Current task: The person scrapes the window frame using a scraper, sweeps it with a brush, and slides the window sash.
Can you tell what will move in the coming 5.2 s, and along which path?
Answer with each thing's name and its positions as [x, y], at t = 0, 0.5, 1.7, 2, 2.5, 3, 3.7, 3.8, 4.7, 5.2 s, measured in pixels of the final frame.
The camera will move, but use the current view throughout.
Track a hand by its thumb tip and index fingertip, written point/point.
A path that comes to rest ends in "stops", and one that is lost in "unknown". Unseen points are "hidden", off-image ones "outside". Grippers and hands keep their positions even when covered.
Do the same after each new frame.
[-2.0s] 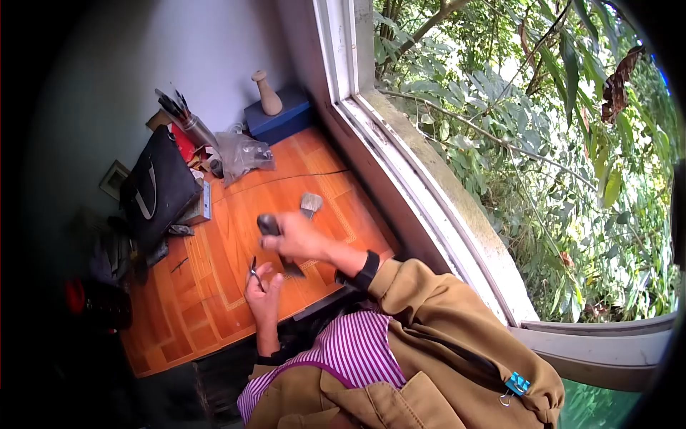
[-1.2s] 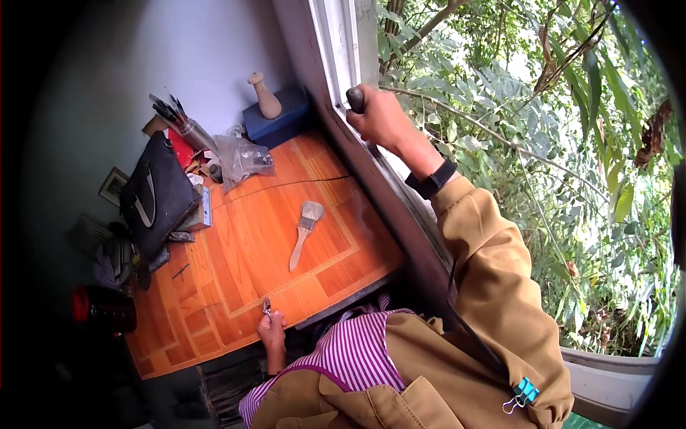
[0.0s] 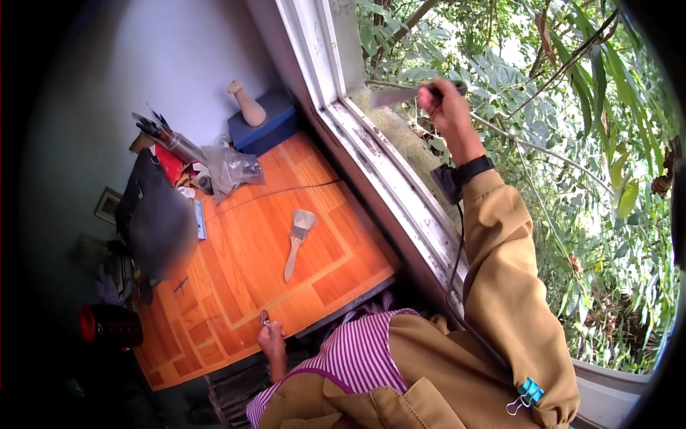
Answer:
metal scraper with dark handle: [418, 94] [397, 110] [394, 110] [434, 69] [383, 100] [389, 105] [408, 92] [425, 76] [375, 95] [395, 111]
right hand: [432, 80]/[425, 83] [398, 91]/[401, 95] [414, 90]/[408, 95] [442, 55]/[442, 58] [387, 81]/[389, 84] [400, 85]/[396, 88] [410, 75]/[408, 79] [426, 60]/[426, 62] [372, 75]/[373, 77] [407, 89]/[403, 93]

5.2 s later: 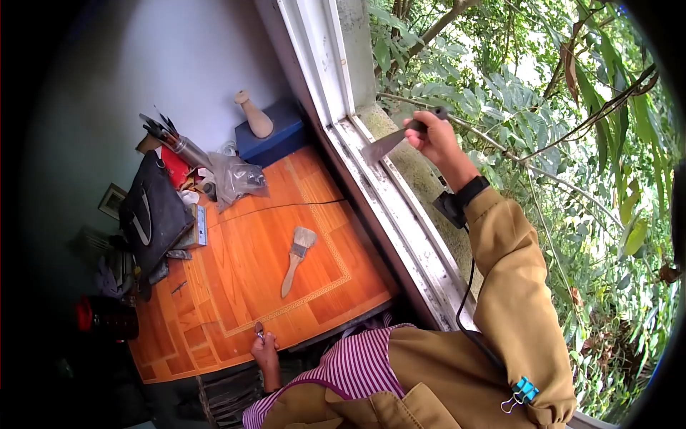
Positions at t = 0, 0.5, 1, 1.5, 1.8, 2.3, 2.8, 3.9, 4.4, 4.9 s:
metal scraper with dark handle: [403, 134] [364, 101] [335, 121] [342, 136] [346, 154] [370, 150] [392, 153] [364, 128] [328, 122] [383, 145]
right hand: [417, 112]/[413, 116] [364, 84]/[367, 85] [322, 113]/[327, 109] [327, 134]/[326, 124] [333, 152]/[335, 138] [362, 135]/[365, 130] [398, 131]/[395, 133] [358, 118]/[364, 116] [315, 116]/[318, 108] [382, 127]/[382, 129]

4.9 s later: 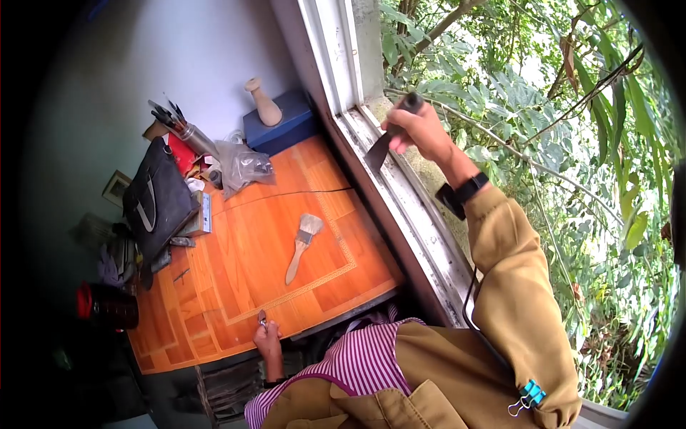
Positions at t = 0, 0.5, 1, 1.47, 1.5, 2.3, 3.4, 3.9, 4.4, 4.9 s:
metal scraper with dark handle: [392, 131] [381, 153] [395, 145] [413, 150] [413, 150] [453, 99] [350, 109] [329, 112] [347, 106] [375, 109]
right hand: [392, 114]/[391, 116] [370, 150]/[376, 136] [388, 130]/[391, 133] [418, 132]/[416, 132] [419, 131]/[417, 131] [472, 92]/[464, 93] [337, 101]/[346, 94] [320, 108]/[322, 97] [333, 101]/[337, 94] [376, 94]/[374, 96]

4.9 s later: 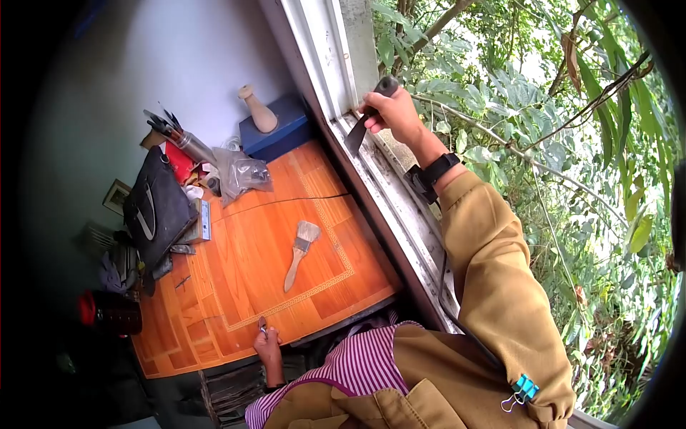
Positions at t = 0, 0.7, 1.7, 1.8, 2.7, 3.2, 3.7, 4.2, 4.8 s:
metal scraper with dark handle: [369, 115] [389, 126] [346, 114] [336, 117] [328, 115] [335, 105] [327, 94] [333, 88] [268, 78]
right hand: [369, 98]/[368, 100] [401, 104]/[395, 108] [337, 107]/[343, 104] [321, 113]/[329, 101] [313, 112]/[321, 103] [322, 93]/[330, 92] [314, 89]/[322, 81] [322, 83]/[329, 79] [251, 79]/[264, 69]

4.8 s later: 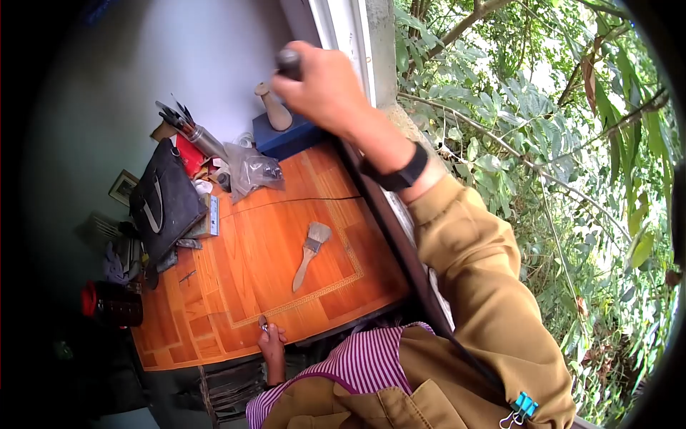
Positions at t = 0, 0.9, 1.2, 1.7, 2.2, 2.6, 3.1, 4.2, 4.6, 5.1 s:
metal scraper with dark handle: [295, 77] [244, 295] [251, 296] stops
paintbrush with wooden handle: [309, 254] [311, 252] [300, 247] [374, 106] [398, 147] [386, 129] [384, 114] [377, 134] [391, 155] [428, 217]
small shiny metal tool: [264, 324] [232, 291] [240, 288] stops
left hand: [271, 324]/[281, 333] [238, 283]/[250, 295] [247, 283]/[254, 293] stops
right hand: [277, 77]/[291, 67] [301, 269]/[300, 264] [289, 260]/[291, 257] [358, 107]/[360, 101] [388, 146]/[392, 145] [380, 133]/[384, 127] [377, 113]/[382, 110] [365, 134]/[373, 134] [381, 153]/[388, 158] [417, 200]/[423, 207]

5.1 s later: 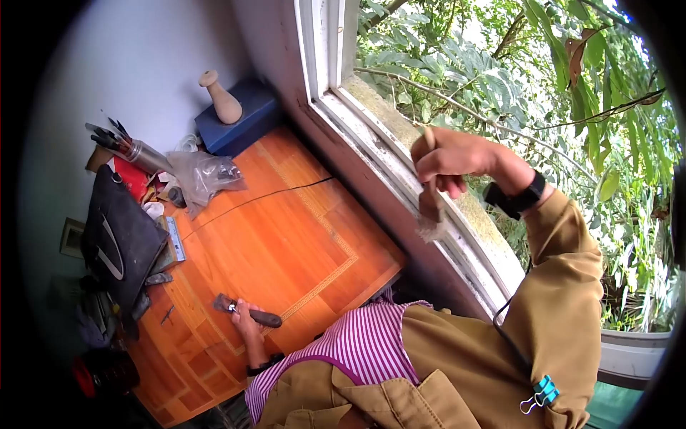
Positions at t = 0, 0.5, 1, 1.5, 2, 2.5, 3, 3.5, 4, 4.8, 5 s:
paintbrush with wooden handle: [430, 187] [363, 118] [444, 154] [387, 115] [402, 138] [399, 122] [404, 119] [408, 97] [429, 88] [427, 66] [423, 100]
right hand: [425, 173]/[432, 179] [355, 98]/[361, 104] [439, 140]/[446, 147] [380, 103]/[385, 108] [394, 125]/[402, 130] [392, 104]/[399, 110] [400, 103]/[407, 111] [406, 77]/[410, 87] [426, 70]/[428, 75] [430, 60]/[424, 59] [429, 81]/[422, 81]

